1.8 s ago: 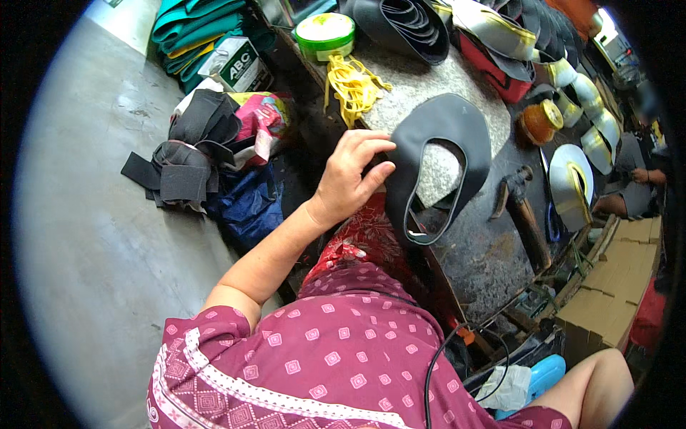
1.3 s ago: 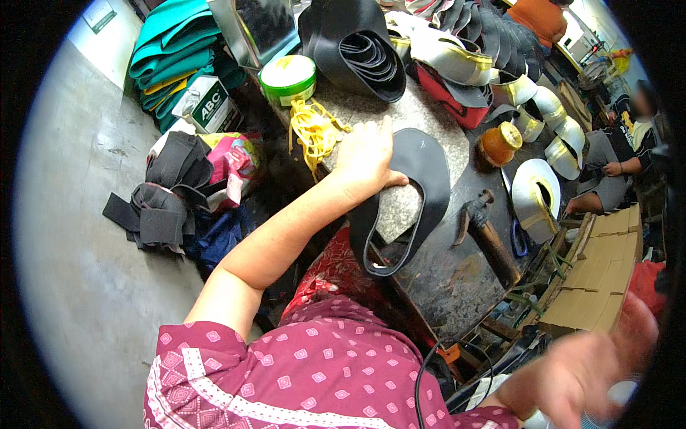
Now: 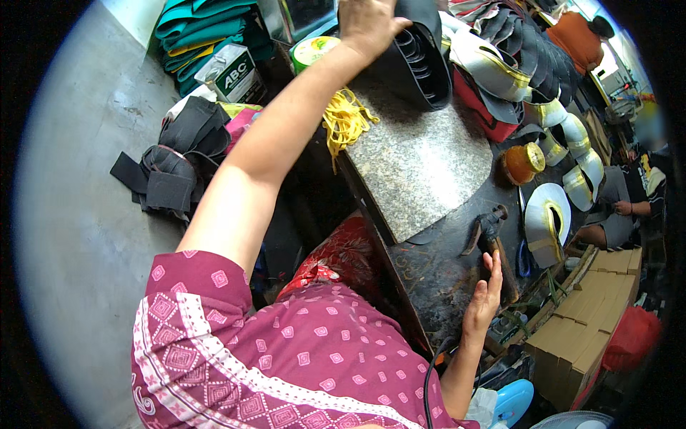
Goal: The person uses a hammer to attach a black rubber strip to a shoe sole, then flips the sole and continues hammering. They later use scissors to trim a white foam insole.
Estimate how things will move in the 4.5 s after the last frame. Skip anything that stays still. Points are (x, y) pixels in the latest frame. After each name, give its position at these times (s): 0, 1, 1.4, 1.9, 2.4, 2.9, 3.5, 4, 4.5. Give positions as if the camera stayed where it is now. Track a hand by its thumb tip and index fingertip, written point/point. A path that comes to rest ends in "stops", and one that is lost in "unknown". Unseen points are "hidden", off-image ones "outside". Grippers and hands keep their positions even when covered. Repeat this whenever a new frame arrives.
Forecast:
black leather shoe upper: (409, 38) (389, 38) stops
tied bundle of dark grey fabric pieces: (175, 159) (175, 159) (180, 162) (253, 251) (278, 242) stops
stack of grey-lined shoe uppers: hidden hidden hidden hidden hidden hidden (198, 163) (364, 172) (440, 200)
left hand: (394, 9)/outside (256, 167)/(241, 130) (182, 151)/(177, 126) (305, 250)/(290, 220) (203, 183)/(191, 171) (206, 136)/(207, 128) (170, 140)/(162, 104) (294, 80)/(293, 16) (417, 139)/(418, 113)

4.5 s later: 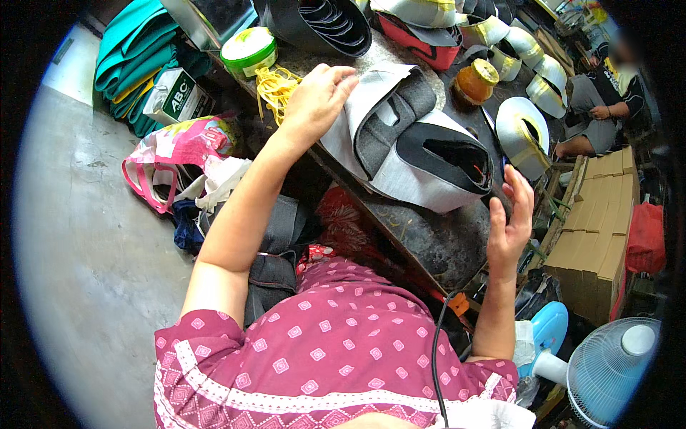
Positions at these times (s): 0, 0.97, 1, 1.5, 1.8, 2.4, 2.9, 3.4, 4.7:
stack of grey-lined shoe uppers: (402, 139) (427, 143) (429, 141) (458, 166) stops
single grey-lined shoe upper with black edge: hidden (433, 128) (435, 126) (443, 121) (443, 121) (433, 124) (409, 127) (413, 137) (403, 158)
blue-handled scissors: (498, 150) (498, 150) (498, 150) (511, 166) (547, 150) (489, 165) (474, 237) (460, 250) (446, 254)
left hand: (358, 89)/(352, 66) (406, 167)/(450, 146) (404, 158)/(449, 140) (449, 210)/(451, 174) (419, 150)/(437, 152) (458, 193)/(445, 118) (426, 151)/(417, 116) (432, 175)/(422, 141) (423, 182)/(417, 151)
right hand: (494, 198)/(510, 169) (529, 157)/(533, 150) (530, 154)/(535, 147) (518, 185)/(521, 178) (531, 171)/(533, 150) (448, 194)/(471, 165) (447, 273)/(473, 223) (433, 286)/(452, 254) (423, 287)/(446, 267)

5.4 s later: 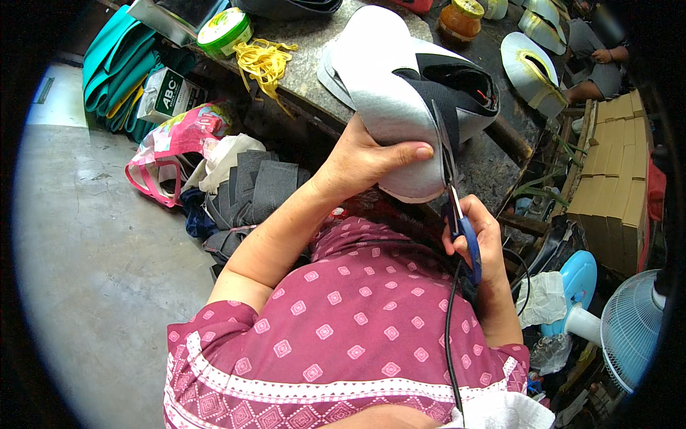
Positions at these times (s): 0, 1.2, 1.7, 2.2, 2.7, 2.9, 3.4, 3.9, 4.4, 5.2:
single grey-lined shoe upper with black edge: (397, 107) (399, 123) (392, 85) (380, 82) (371, 86) (392, 82) (398, 104) (395, 105) (387, 87) (411, 114)
blue-handled scissors: (454, 195) (451, 195) (459, 182) (451, 187) (468, 167) (489, 164) (470, 180) (468, 176) (473, 172) (455, 167)
left hand: (429, 157)/(423, 122) (378, 89)/(390, 88) (402, 119)/(396, 85) (403, 137)/(402, 104) (328, 117)/(347, 72) (379, 112)/(383, 61) (384, 110)/(387, 77) (382, 115)/(390, 87) (393, 97)/(397, 55) (413, 121)/(405, 87)
right hand: (445, 242)/(452, 218) (435, 232)/(458, 215) (439, 222)/(455, 200) (432, 233)/(441, 206) (480, 207)/(501, 169) (489, 203)/(514, 170) (460, 218)/(474, 190) (458, 216)/(470, 190) (458, 211)/(483, 179) (446, 210)/(460, 190)

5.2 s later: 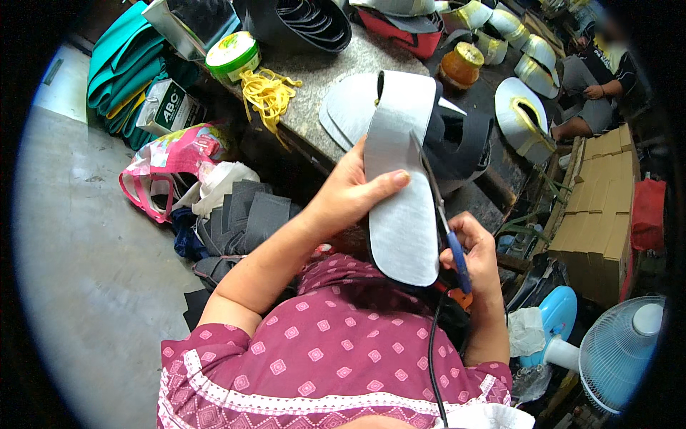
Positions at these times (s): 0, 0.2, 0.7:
left hand: (407, 174)/(402, 137) (389, 148)/(396, 134) (398, 149)/(399, 118)

